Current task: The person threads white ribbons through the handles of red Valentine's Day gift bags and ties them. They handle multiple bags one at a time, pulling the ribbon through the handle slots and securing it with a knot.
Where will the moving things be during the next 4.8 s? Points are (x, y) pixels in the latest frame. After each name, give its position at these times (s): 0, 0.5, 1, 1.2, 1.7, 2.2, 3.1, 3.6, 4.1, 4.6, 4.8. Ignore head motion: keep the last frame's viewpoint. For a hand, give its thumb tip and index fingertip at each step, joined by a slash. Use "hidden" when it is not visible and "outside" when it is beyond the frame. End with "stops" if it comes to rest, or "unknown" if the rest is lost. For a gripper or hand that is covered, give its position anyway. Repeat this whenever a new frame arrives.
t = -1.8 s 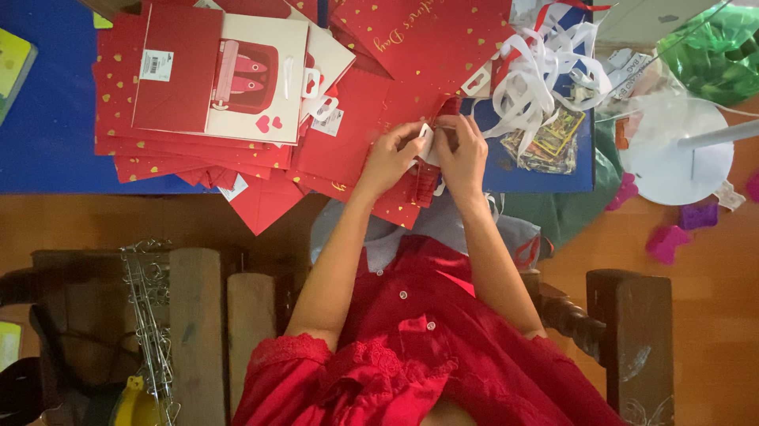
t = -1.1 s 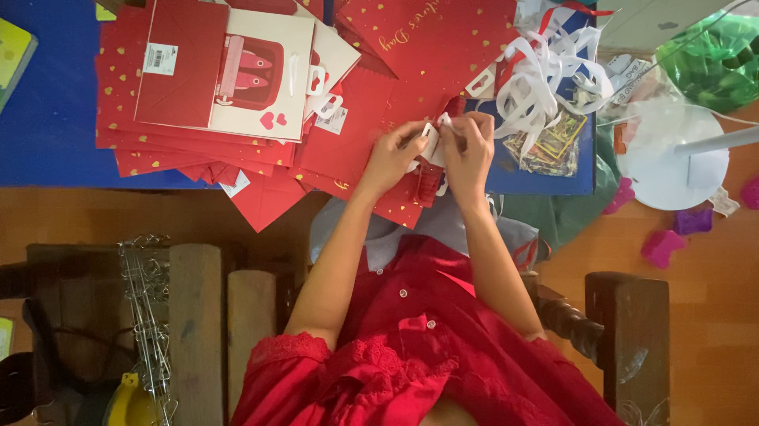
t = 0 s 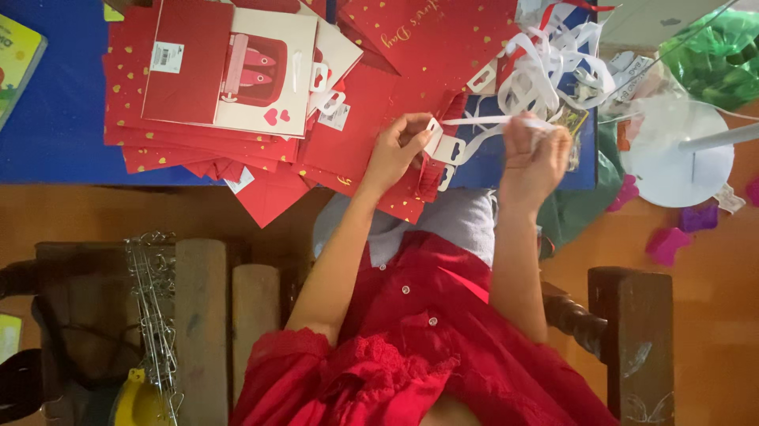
red Valentine's gift bag: (375, 133) (378, 136) (384, 134) (385, 136) (392, 149) (443, 108) (410, 104) (407, 109) (404, 116) (410, 105) (407, 101)
white ribbon: (504, 121) (474, 110) (448, 121) (448, 121) hidden hidden hidden hidden hidden hidden hidden
white ribbon: hidden hidden hidden hidden hidden hidden (566, 97) (503, 131) (456, 137) (448, 132) (446, 130)
left hand: (425, 134)/(429, 121) (442, 138)/(425, 143) (434, 133)/(414, 144) (432, 134)/(414, 142) (482, 182)/(475, 156) (622, 420)/(669, 416) (449, 152)/(431, 145) (434, 134)/(437, 145) (436, 141)/(440, 139) (446, 142)/(442, 135) (449, 133)/(447, 130)
right hand: (557, 133)/(550, 127) (488, 145)/(498, 121) (441, 181)/(438, 167) (486, 162)/(480, 126) (475, 162)/(472, 144) (498, 146)/(486, 150) (576, 109)/(578, 101) (497, 136)/(511, 121) (459, 141)/(461, 139) stops

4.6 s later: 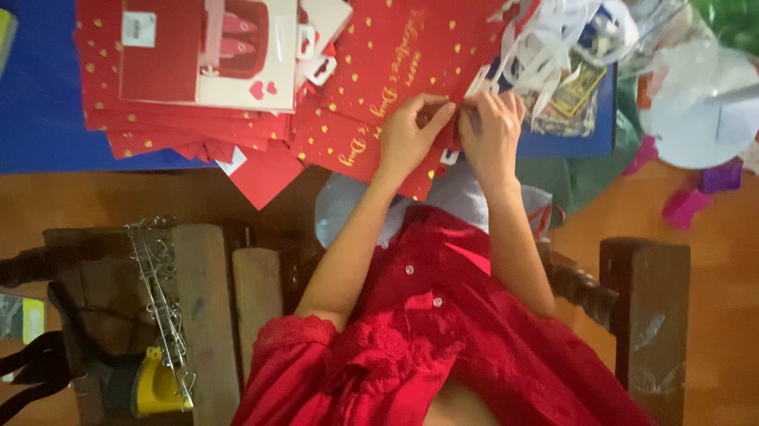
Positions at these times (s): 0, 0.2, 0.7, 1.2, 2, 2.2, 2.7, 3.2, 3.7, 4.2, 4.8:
red Valentine's gift bag: (409, 69) (406, 65) (408, 64) (411, 76) (405, 82) (405, 82) (405, 82) (405, 83) (402, 81) (403, 84) (402, 89)
white ribbon: (452, 97) (449, 95) (442, 90) (435, 109) (442, 105) (442, 107) (429, 124) (425, 95) (426, 102) (416, 99) (440, 150)
left hand: (449, 108)/(445, 101) (452, 98)/(450, 95) (424, 84)/(423, 79) (442, 116)/(437, 122) (437, 106)/(433, 106) (442, 113)/(436, 115) (442, 126)/(438, 123) (415, 96)/(409, 90) (436, 106)/(431, 97) (409, 89)/(420, 100) (434, 129)/(429, 131)
right hand: (463, 110)/(467, 106) (465, 108)/(468, 106) (465, 111)/(467, 106) (458, 130)/(460, 120) (455, 128)/(456, 110) (455, 128)/(455, 107) (456, 129)/(457, 109) (460, 127)/(458, 110) (458, 129)/(456, 107) (456, 123)/(467, 101) (452, 121)/(476, 84)

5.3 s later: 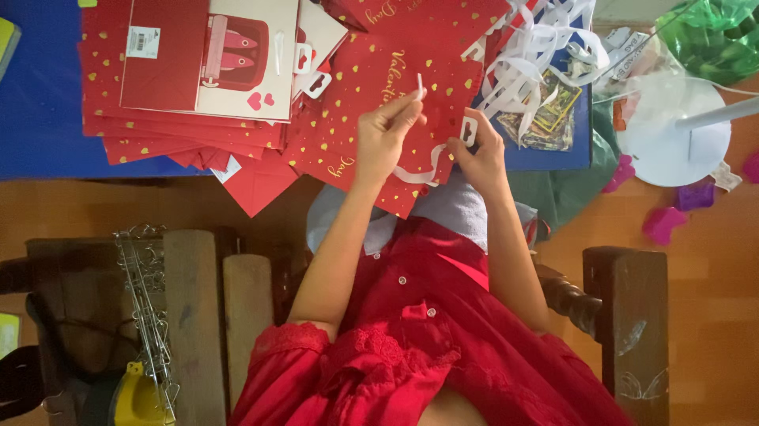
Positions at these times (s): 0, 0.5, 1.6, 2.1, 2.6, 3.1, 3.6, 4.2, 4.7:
red Valentine's gift bag: (394, 109) (392, 120) (390, 123) (391, 123) (388, 124) (386, 125) (387, 124) (382, 140) (382, 140)
white ribbon: (412, 176) (426, 194) (423, 198) (424, 197) (426, 194) (420, 191) (419, 191) (416, 207) (408, 198)
left hand: (420, 104)/(423, 89) (438, 120)/(444, 131) (440, 131)/(443, 137) (433, 112)/(435, 130) (448, 111)/(439, 120) (451, 110)/(440, 100) (441, 116)/(442, 108) (457, 150)/(434, 122) (422, 132)/(428, 128)
right hand: (450, 141)/(456, 113) (456, 139)/(457, 114) (455, 141)/(456, 114) (468, 146)/(459, 125) (479, 119)/(470, 107) (466, 123)/(475, 98) (457, 130)/(455, 115) (449, 143)/(448, 129) (464, 126)/(466, 125)

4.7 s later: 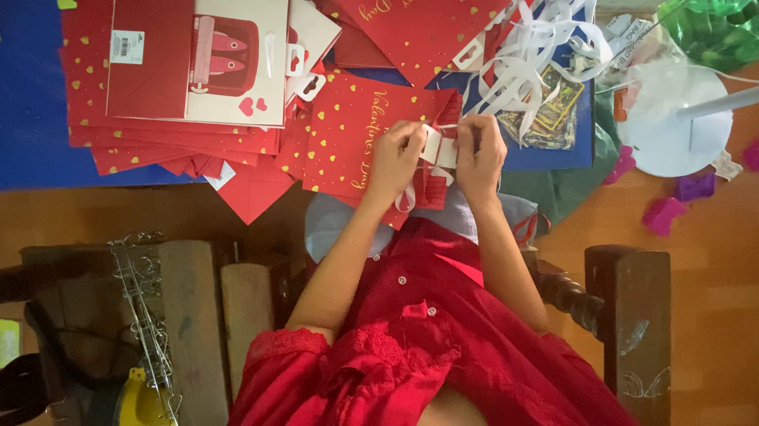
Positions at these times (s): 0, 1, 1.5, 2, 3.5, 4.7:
white ribbon: (407, 199) (439, 172) (440, 172) (439, 173) (494, 124) hidden
left hand: (420, 131)/(426, 127) (426, 134)/(432, 136) (426, 134)/(431, 135) (427, 133)/(432, 134) (428, 133)/(429, 138) (423, 132)/(411, 152)
right hand: (463, 124)/(465, 123) (454, 128)/(451, 122) (450, 129)/(450, 124) (451, 130)/(451, 124) (528, 110)/(524, 106) (480, 154)/(472, 130)

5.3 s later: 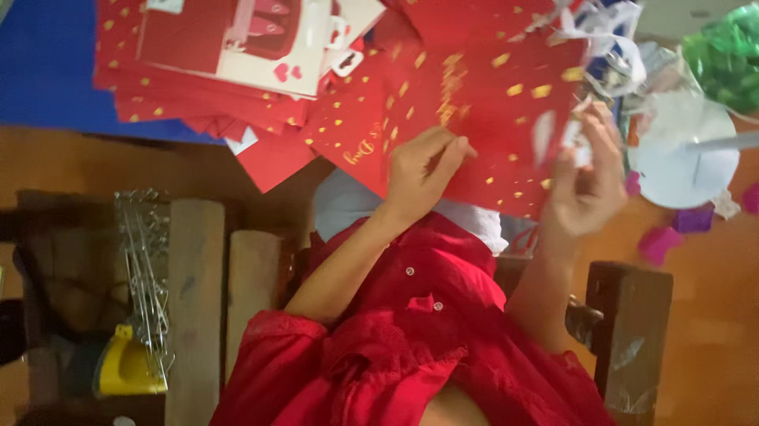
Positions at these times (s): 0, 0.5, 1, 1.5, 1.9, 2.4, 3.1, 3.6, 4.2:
red Valentine's gift bag: (486, 124) (406, 37) (262, 34) (264, 26) stops
red Valentine's gift bag: (356, 128) (356, 128) (356, 128) (387, 125) (393, 116) (384, 122) (422, 126) (403, 124) (401, 123)
white ribbon: (543, 136) (445, 3) (333, 12) stops
white ribbon: hidden hidden hidden (487, 146) (487, 146) (487, 146) (487, 146) (487, 146) (497, 181)
left hand: (463, 143)/(469, 153) (415, 150)/(423, 158) (403, 113)/(403, 113) (442, 215)/(438, 143) (445, 175)/(434, 118) (462, 62)/(459, 46) (461, 179)/(462, 169) (466, 152)/(451, 133) (448, 143)/(442, 142)
right hand: (570, 143)/(588, 118) (478, 17)/outside (385, 39)/(388, 6) (512, 111)/(512, 100) (516, 131)/(510, 126) (498, 136)/(494, 127) (496, 137)/(499, 110) (500, 159)/(495, 151) (481, 161)/(484, 159)

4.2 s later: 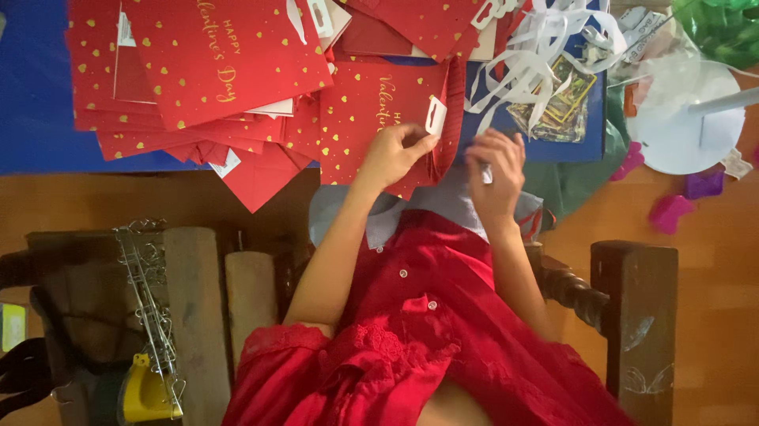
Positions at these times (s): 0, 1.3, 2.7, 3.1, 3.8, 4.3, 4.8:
white ribbon: (486, 173) (451, 150) (422, 135) (425, 124) (422, 130) (411, 128) (380, 120)
left hand: (434, 139)/(430, 138) (438, 147)/(428, 145) (431, 132)/(429, 128) (441, 138)/(429, 120) (442, 136)/(433, 125) (436, 133)/(429, 130) (381, 112)/(389, 112)
right hand: (469, 153)/(471, 152) (447, 152)/(447, 145) (453, 147)/(453, 138) stops

